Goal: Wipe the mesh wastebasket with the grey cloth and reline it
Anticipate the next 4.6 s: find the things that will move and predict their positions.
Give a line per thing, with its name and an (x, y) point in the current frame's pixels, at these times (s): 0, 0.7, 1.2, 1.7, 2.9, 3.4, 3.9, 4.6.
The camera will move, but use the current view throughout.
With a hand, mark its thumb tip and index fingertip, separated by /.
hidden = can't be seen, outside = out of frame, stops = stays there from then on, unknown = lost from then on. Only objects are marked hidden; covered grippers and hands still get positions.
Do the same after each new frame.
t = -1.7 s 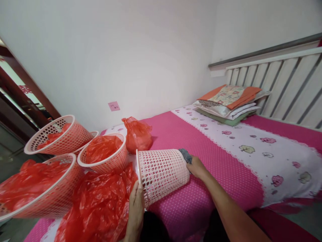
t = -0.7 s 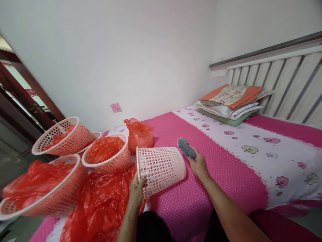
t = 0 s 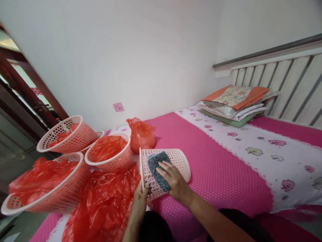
grey cloth: (160, 170) (154, 174) (174, 156) (185, 154) (192, 168) (157, 169) (154, 176) (166, 162)
left hand: (150, 181)/(152, 175) (154, 195)/(158, 190) (153, 193)/(156, 188) (153, 191)/(155, 186) (149, 170)/(150, 168) unknown
right hand: (164, 182)/(155, 169) (156, 184)/(149, 173) (179, 168)/(170, 156) (185, 163)/(184, 151) (194, 169)/(192, 170) (162, 181)/(153, 170) (153, 187)/(146, 176) (169, 171)/(160, 161)

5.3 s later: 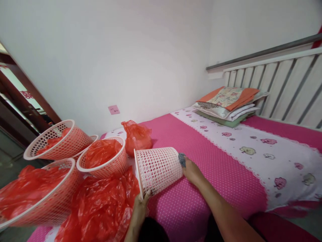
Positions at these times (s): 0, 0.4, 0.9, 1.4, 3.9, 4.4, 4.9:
pink mesh wastebasket: (157, 169) (154, 171) (154, 173) (157, 172) (154, 174) (158, 177) (162, 175)
grey cloth: (182, 160) (180, 164) (166, 161) (147, 184) (185, 175) (161, 162) (147, 183)
left hand: (151, 189)/(154, 187) (147, 189)/(143, 181) (149, 191)/(150, 181) (153, 198)/(152, 200) (146, 184)/(145, 180) (149, 187)/(149, 183) (151, 192)/(151, 195)
right hand: (181, 166)/(179, 157) (181, 169)/(176, 164) (171, 169)/(166, 157) (150, 195)/(142, 186) (186, 173)/(186, 176) (168, 173)/(160, 160) (149, 195)/(141, 186)

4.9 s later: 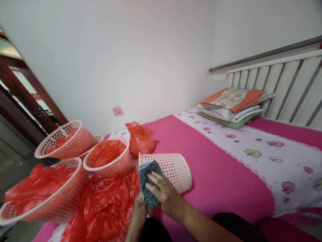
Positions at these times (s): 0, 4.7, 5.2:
pink mesh wastebasket: (166, 175) (157, 172) (157, 172)
grey cloth: (150, 182) (201, 174) (204, 174)
right hand: (153, 194)/(145, 185) (201, 176)/(203, 175) (209, 170)/(207, 174)

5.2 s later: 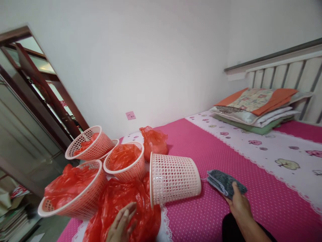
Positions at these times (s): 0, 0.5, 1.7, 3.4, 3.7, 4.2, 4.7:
grey cloth: (225, 184) (225, 184) (220, 184) (222, 185) (224, 187) (226, 188) (232, 187)
left hand: (127, 210)/(132, 204) (151, 193)/(162, 196) (151, 180)/(152, 179) (153, 169)/(154, 161) (150, 166)/(154, 162) stops
right hand: (232, 180)/(229, 184) (231, 180)/(228, 184) (225, 182)/(222, 182) (223, 181)/(223, 181) (225, 180)/(224, 181) (228, 180)/(226, 181) (246, 191)/(251, 193)

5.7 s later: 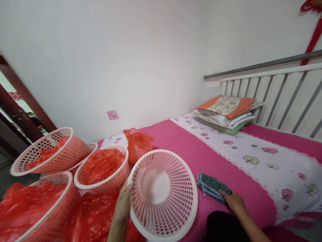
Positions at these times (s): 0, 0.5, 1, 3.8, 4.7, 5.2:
pink mesh wastebasket: (162, 193) (162, 194) (165, 195) (169, 201) (170, 205) (172, 209)
grey cloth: (214, 188) (213, 192) hidden (210, 216) (230, 181) (212, 178)
left hand: (133, 178)/(137, 171) (133, 179)/(137, 172) (139, 179)/(141, 169) (146, 186)/(145, 173) (148, 190)/(147, 175) (150, 190)/(150, 175)

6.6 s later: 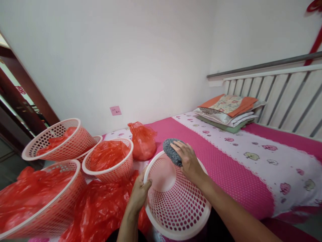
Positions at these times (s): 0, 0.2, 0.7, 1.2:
pink mesh wastebasket: (175, 193) (175, 191) (177, 186) (176, 178)
grey cloth: (173, 151) (180, 152) (192, 154) (201, 160)
left hand: (154, 177)/(154, 164) (154, 177)/(154, 164) (158, 175)/(153, 163) (154, 175)/(152, 170)
right hand: (181, 159)/(170, 145) (189, 163)/(178, 144) (195, 161)/(192, 144) (198, 165)/(200, 155)

